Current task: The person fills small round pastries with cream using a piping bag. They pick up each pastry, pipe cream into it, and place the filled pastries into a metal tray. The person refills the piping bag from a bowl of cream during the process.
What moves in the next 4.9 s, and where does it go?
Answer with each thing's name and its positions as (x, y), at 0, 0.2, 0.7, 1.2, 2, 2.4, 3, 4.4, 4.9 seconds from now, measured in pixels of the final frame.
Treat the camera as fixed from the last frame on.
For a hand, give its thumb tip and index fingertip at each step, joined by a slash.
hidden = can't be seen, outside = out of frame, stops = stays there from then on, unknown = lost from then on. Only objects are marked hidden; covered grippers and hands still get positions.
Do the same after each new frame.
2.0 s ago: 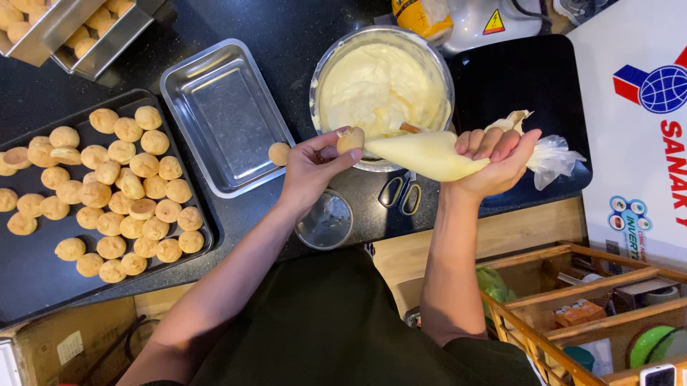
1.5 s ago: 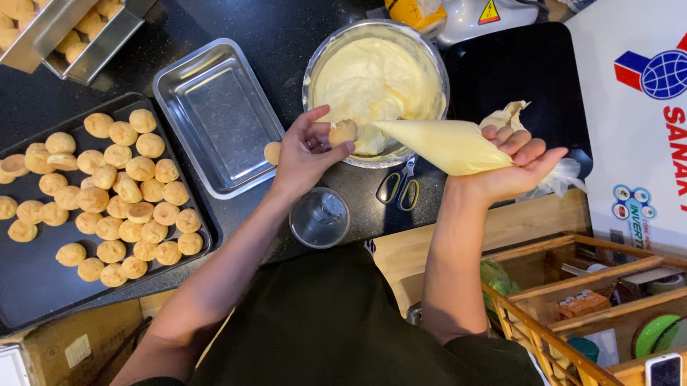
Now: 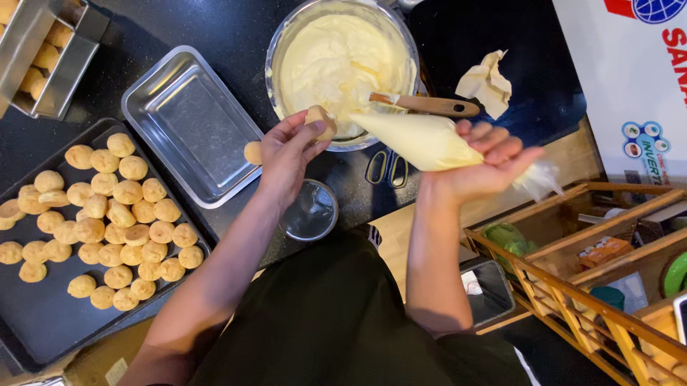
cream-filled piping bag: (438, 143) (422, 140) (435, 164) (430, 147) (315, 96) (342, 44) (350, 83) (408, 100) (426, 104)
small round pastry: (320, 121) (326, 122) (281, 131) (243, 181) (235, 169) stops
left hand: (317, 125)/(315, 112) (322, 125)/(321, 114) (273, 140)/(274, 124) (242, 191)/(227, 171) outside/(341, 14) (347, 12)/(380, 41) (353, 128)/(313, 70) (129, 233)/(118, 228) (100, 219)/(89, 219)
right hand: (544, 156)/(494, 164) (522, 145)/(477, 155) (526, 177)/(479, 180) (548, 150)/(491, 161) (319, 58)/(304, 49) (322, 57)/(342, 34) (378, 49)/(349, 43) (447, 78)/(439, 90) (475, 90)/(458, 96)

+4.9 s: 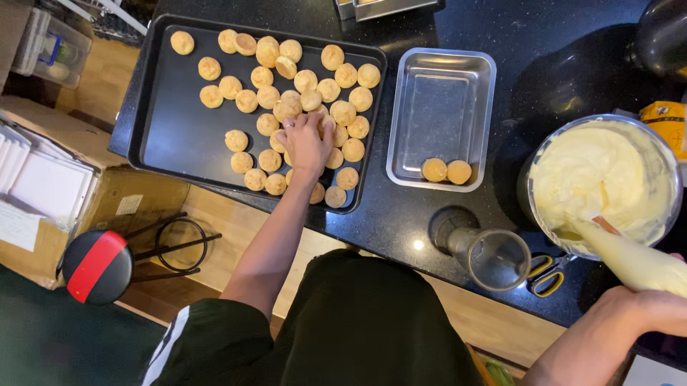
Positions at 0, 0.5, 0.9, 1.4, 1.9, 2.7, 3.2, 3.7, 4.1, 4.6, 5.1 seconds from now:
cream-filled piping bag: (647, 268) (651, 278) (648, 288) (634, 293) (674, 324) (686, 288) outside outside outside outside (684, 282)
small round pastry: hidden hidden hidden (313, 103) (527, 183) (578, 211) stops
left hand: (330, 124)/(321, 116) (322, 100)/(310, 89) (316, 109)/(312, 101) (313, 106)/(316, 102) (512, 180)/(525, 166) (575, 226)/(582, 197) (583, 226)/(589, 196) (585, 224)/(590, 194) (586, 223)/(590, 193) (584, 223)/(586, 193) (585, 224)/(587, 198)
right hand: outside outside outside outside/(680, 311) outside outside outside outside outside outside outside

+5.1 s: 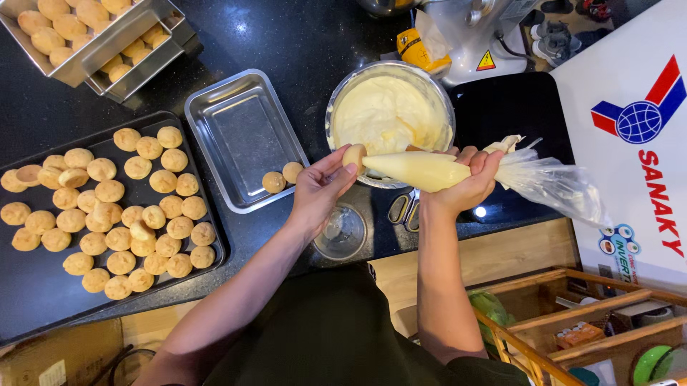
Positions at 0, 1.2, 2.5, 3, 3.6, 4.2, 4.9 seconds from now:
cream-filled piping bag: (437, 172) (453, 174) (465, 170) (460, 153) (438, 147) (367, 165) (390, 173)
small round pastry: (353, 159) (356, 157) (248, 193) stops
small round pastry: hidden hidden hidden hidden (127, 186) (273, 168) (307, 172)
left hand: (352, 169)/(351, 147) (345, 157)/(352, 151) (192, 182)/(186, 175) (129, 169)/(123, 171) (152, 182)/(147, 179) (259, 176)/(263, 154) (295, 185)/(301, 161)
right hand: (507, 152)/(476, 170) (516, 172)/(490, 184) (510, 168)/(500, 177) (501, 151)/(493, 164) (483, 138)/(476, 154) (432, 138)/(404, 158) (463, 132)/(436, 164)

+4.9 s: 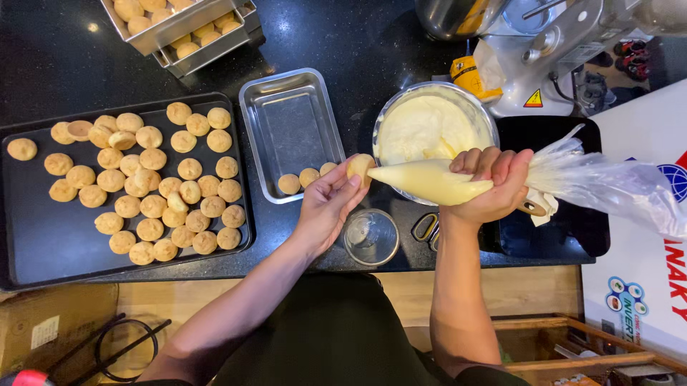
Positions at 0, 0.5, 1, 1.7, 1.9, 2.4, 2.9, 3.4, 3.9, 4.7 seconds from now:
cream-filled piping bag: (451, 182) (452, 186) (467, 189) (468, 189) (469, 186) (474, 186) (493, 201) (493, 187) (490, 189) (443, 165)
small round pastry: (361, 169) (365, 169) (379, 169) (385, 169) (385, 166) (367, 164) (325, 141) (323, 150) stops
small round pastry: (219, 118) (219, 118) (219, 118) (219, 118) (219, 118) (219, 118) (219, 118) (219, 118) (219, 107) (316, 135)
left hand: (353, 179)/(359, 158) (360, 179)/(366, 158) (369, 174)/(378, 161) (381, 171)/(387, 160) (386, 175)/(384, 153) (365, 163)/(372, 153) (337, 146)/(329, 134) (243, 128)/(234, 123) (219, 110)/(216, 103) (302, 142)/(303, 125)
right hand: (535, 154)/(500, 181) (534, 161)/(500, 185) (544, 177)/(509, 196) (546, 175)/(512, 192) (542, 175)/(511, 190) (544, 181)/(515, 194) (565, 201)/(540, 204) (547, 182)/(527, 184) (529, 183)/(528, 182) (512, 147)/(491, 166)

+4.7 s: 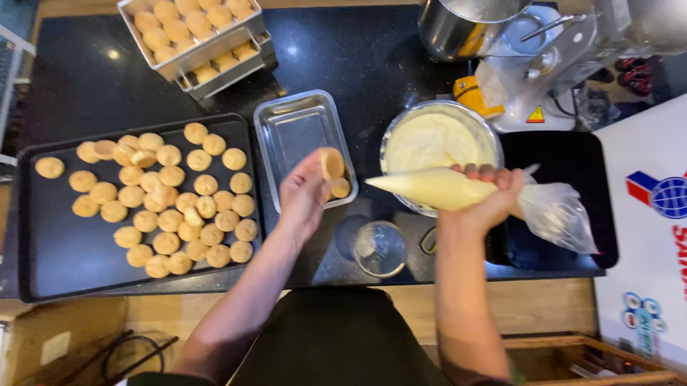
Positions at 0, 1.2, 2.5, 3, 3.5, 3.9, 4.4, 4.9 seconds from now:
cream-filled piping bag: (453, 189) (457, 202) (470, 206) (474, 200) (495, 200) (510, 212) (519, 216) (515, 218)
small round pastry: (332, 164) (377, 194) (392, 193) (399, 190) (390, 182) (376, 164) (390, 156) (370, 162)
left hand: (319, 170)/(320, 155) (372, 202)/(375, 178) (382, 190)/(389, 177) (397, 197)/(395, 176) (382, 180)/(387, 174) (371, 161)/(369, 153) (393, 158)/(382, 142) (360, 157)/(363, 153)
right hand: (517, 170)/(499, 188) (548, 177)/(509, 198) (552, 180)/(513, 202) (553, 181)/(519, 199) (570, 194)/(542, 204) (587, 205)/(558, 216) (597, 208)/(567, 221) (594, 209)/(563, 220)

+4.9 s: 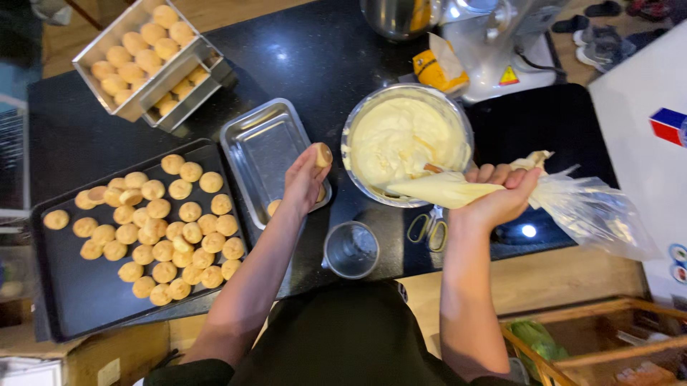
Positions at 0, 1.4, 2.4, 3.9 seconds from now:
cream-filled piping bag: (464, 192) (468, 200) (471, 201) (385, 138)
small round pastry: (321, 155) (289, 186) stops
left hand: (311, 152)/(316, 147) (341, 113)/(344, 84) (289, 95)/(314, 96) (400, 65)/(414, 71)
right hand: (544, 169)/(513, 187) (550, 178)/(521, 198) (553, 180)/(520, 199) (404, 113)/(391, 107)

